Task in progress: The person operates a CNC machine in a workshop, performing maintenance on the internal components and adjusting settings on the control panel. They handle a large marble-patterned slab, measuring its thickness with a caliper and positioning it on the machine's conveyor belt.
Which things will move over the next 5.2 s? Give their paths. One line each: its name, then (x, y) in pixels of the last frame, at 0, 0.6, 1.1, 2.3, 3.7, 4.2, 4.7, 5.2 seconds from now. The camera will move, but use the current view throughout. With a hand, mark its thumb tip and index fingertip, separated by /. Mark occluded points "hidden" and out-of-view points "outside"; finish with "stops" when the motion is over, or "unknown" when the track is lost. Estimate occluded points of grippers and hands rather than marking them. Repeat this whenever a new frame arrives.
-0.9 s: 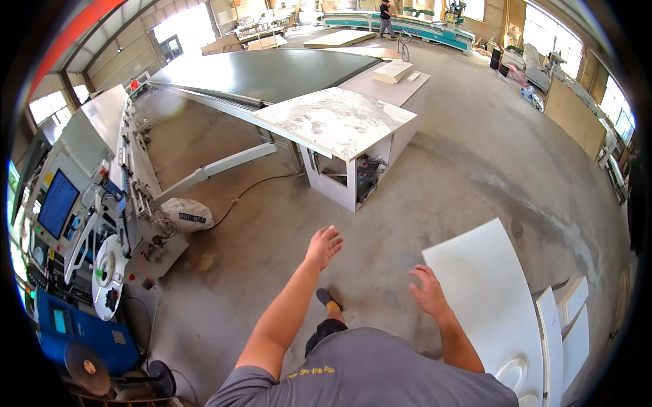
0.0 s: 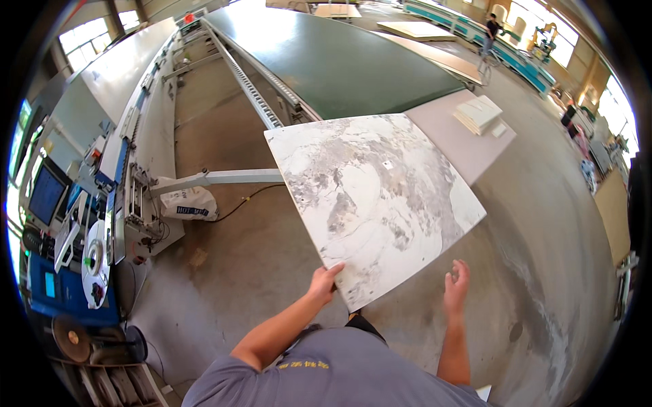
large marble-patterned slab: (369, 196) (350, 184) (318, 194) (134, 252) (122, 193) (126, 181) (133, 168) (139, 155)
left hand: (341, 264)/(342, 263) (259, 276)/(263, 275) (262, 274)/(267, 282) (144, 314)/(151, 325) (144, 258)/(134, 257) (142, 228)/(134, 228) (144, 209)/(141, 209) (162, 220)/(160, 216)
right hand: (448, 276)/(455, 262) (467, 209)/(470, 212) (466, 196)/(466, 206) (290, 205)/(297, 217) (256, 163)/(268, 170) (243, 141)/(254, 149) (241, 130)/(251, 137) (250, 127)/(263, 133)

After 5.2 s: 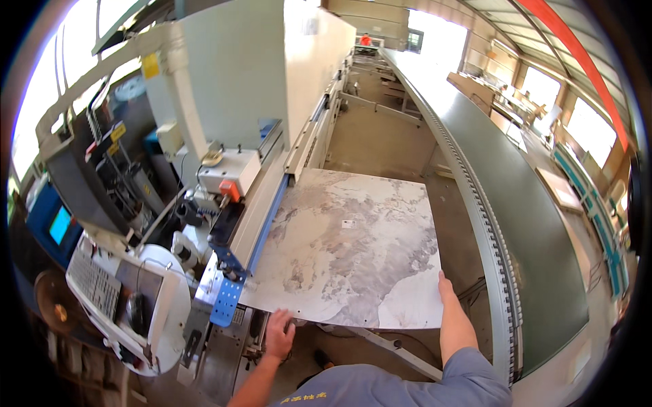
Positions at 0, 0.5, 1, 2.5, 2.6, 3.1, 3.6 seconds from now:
large marble-patterned slab: (346, 242) (379, 252) stops
left hand: (292, 326)/(291, 316) (279, 379)/(278, 378) outside outside outside outside outside
right hand: (440, 272)/(438, 280) (433, 341)/(422, 348) outside outside outside outside outside

